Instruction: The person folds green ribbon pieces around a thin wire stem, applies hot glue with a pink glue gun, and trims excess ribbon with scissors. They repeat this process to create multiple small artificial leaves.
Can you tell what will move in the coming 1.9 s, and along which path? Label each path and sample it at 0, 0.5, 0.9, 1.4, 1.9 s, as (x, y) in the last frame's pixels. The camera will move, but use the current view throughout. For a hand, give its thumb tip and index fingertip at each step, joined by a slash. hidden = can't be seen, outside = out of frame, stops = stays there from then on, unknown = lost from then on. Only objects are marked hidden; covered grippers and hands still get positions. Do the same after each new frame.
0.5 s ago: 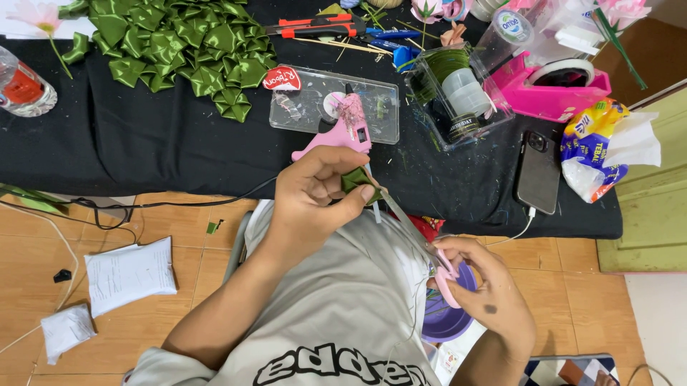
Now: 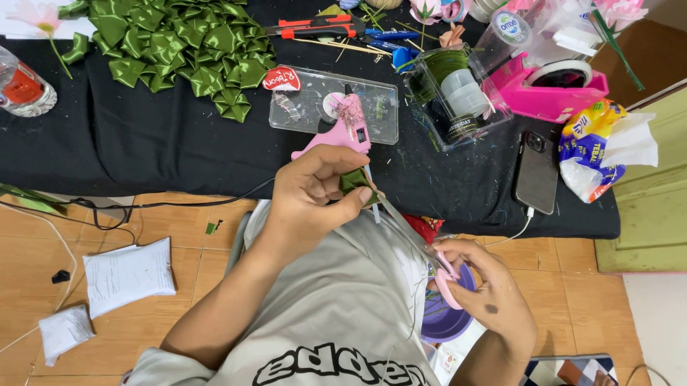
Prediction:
pink-handled scissors: (427, 251) (455, 215) (443, 177) (449, 171) (449, 171)
folded green ribbon leaf: (359, 187) (355, 176) (383, 185) (412, 213) (425, 224)
left hand: (369, 194)/(363, 163) (356, 171)/(356, 153) (371, 187)/(376, 155) (405, 224)/(414, 194) (391, 207)/(394, 215)
right hand: (436, 277)/(432, 249) (452, 246)/(458, 216) (454, 210)/(466, 196) (413, 228)/(428, 223) (428, 231)/(434, 243)

